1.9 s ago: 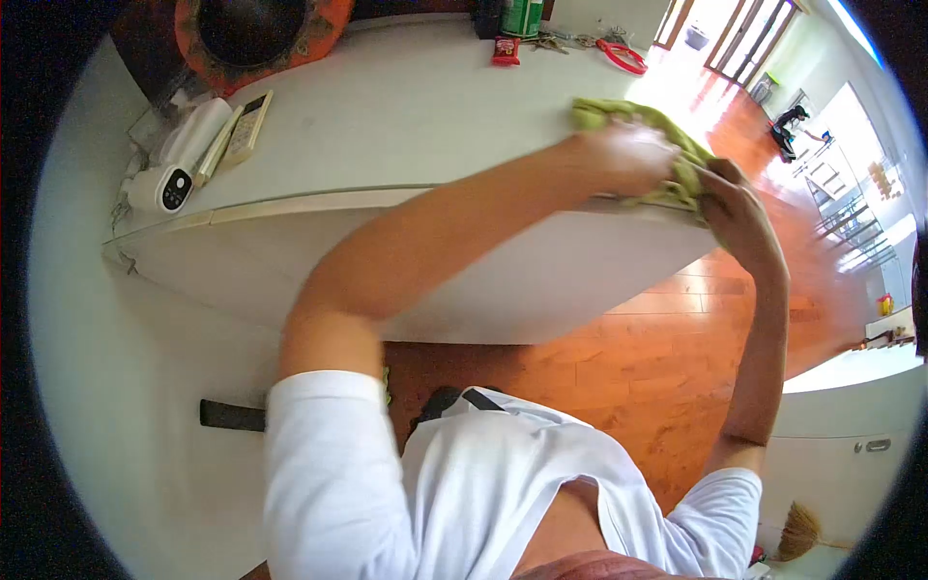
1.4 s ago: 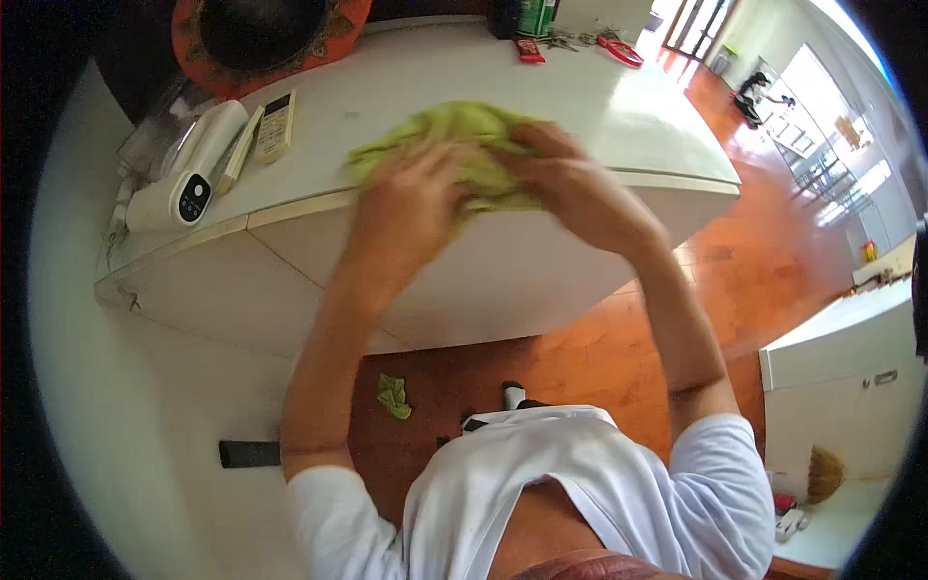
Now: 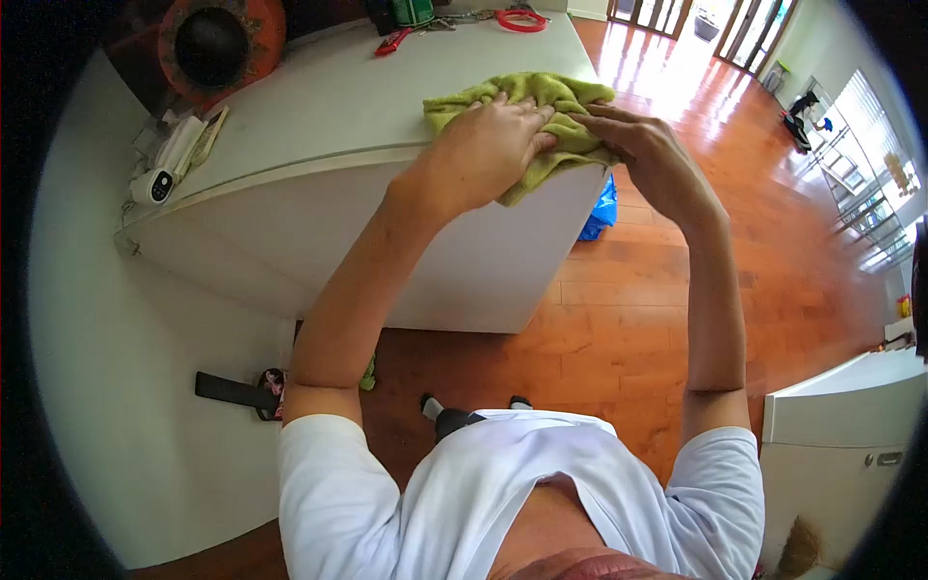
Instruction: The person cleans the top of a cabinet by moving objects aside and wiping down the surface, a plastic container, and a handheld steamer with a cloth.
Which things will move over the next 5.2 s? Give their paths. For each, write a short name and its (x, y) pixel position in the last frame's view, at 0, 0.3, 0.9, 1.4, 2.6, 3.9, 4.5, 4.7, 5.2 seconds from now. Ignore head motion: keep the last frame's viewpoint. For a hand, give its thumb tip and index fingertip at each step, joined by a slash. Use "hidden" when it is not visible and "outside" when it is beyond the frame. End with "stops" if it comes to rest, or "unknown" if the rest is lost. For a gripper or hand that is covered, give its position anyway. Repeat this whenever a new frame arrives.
green cleaning cloth: (529, 125) (534, 63) (487, 119) (483, 67) (281, 109) (435, 89) stops
small black bottle: (380, 16) (380, 16) (380, 16) (380, 16) (380, 16) (374, 4) (339, 11) stops
green spray can with black cap: (412, 10) (412, 10) (412, 10) (412, 10) (412, 10) (412, 10) (412, 10) (412, 10) outside
left hand: (550, 136)/(549, 103) (535, 69)/(538, 58) (484, 132)/(497, 114) (433, 18)/(453, 34) (261, 131)/(265, 109) (396, 19)/outside (357, 29)/(318, 19) (367, 1)/outside outside
right hand: (613, 139)/(580, 114) (586, 71)/(566, 61) (553, 128)/(533, 123) outside (290, 122)/(293, 118) (506, 98)/(466, 66) stops

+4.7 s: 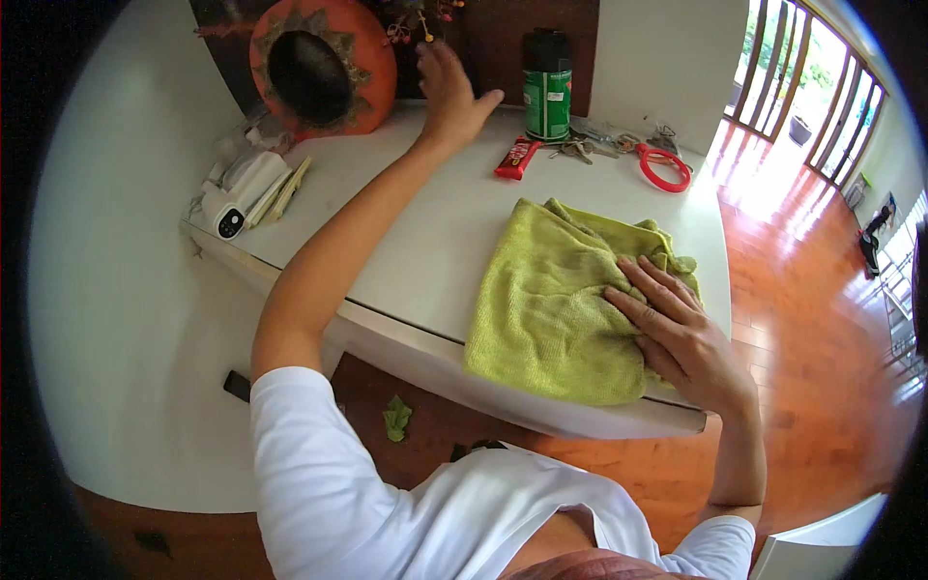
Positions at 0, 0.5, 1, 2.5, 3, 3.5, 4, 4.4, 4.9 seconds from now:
green cleaning cloth: (574, 302) (570, 302) (567, 301) (575, 302) (590, 307) (589, 309) (587, 309) (576, 309) (626, 279)
green spray can with black cap: (547, 88) (546, 90) (447, 98) (408, 105) stops
bunch of keys with red ring: (645, 158) (645, 158) (645, 158) (645, 158) (652, 166) (584, 186) (584, 186) (546, 188) (405, 259)
small metal keychain: (663, 138) (663, 138) (663, 138) (663, 138) (663, 138) (663, 138) (628, 130) (581, 166) (469, 235)
left hand: (500, 92)/(439, 45) (565, 78)/(531, 23) (456, 80)/(423, 28) (473, 166)/(485, 144) (651, 197)/(659, 169) (640, 157)/(651, 130) (635, 135)/(639, 122) (563, 190)/(577, 159) (420, 235)/(447, 219)
right hand: (642, 340)/(618, 292) (642, 338)/(615, 294) (638, 337)/(611, 294) (642, 339)/(619, 296) (646, 342)/(626, 299) (645, 340)/(627, 299) (645, 341)/(624, 298) (646, 339)/(624, 302) (691, 294)/(667, 262)

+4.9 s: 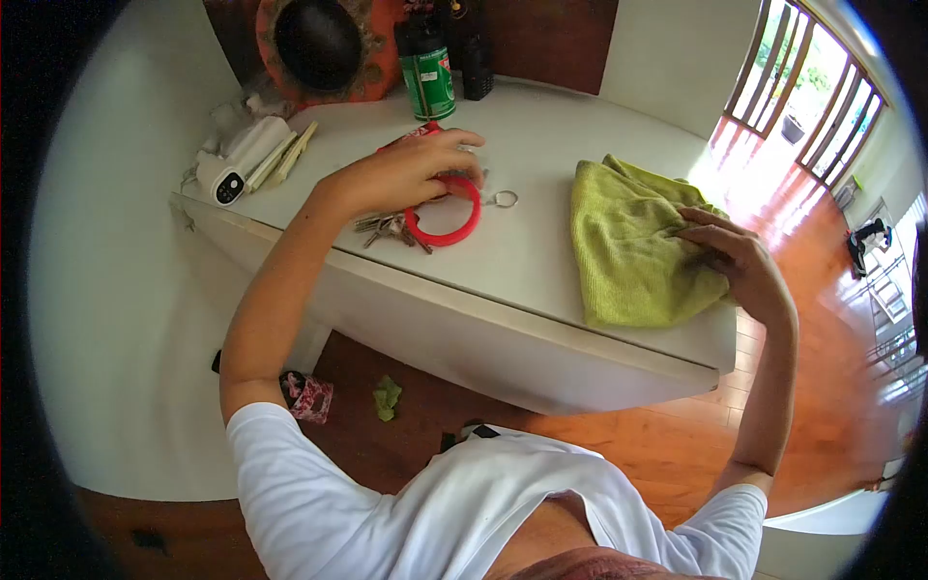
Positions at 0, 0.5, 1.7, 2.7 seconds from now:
green cleaning cloth: (645, 244) (610, 216) (686, 147) (698, 276)
bunch of keys with red ring: (426, 217) (445, 234) stops
left hand: (444, 193)/(472, 178) (500, 184)/(501, 167) (560, 156)/(549, 130) (561, 156)/(550, 129)
right hand: (706, 261)/(684, 229) (583, 246)/(566, 194) (686, 156)/(685, 147) (707, 305)/(703, 260)

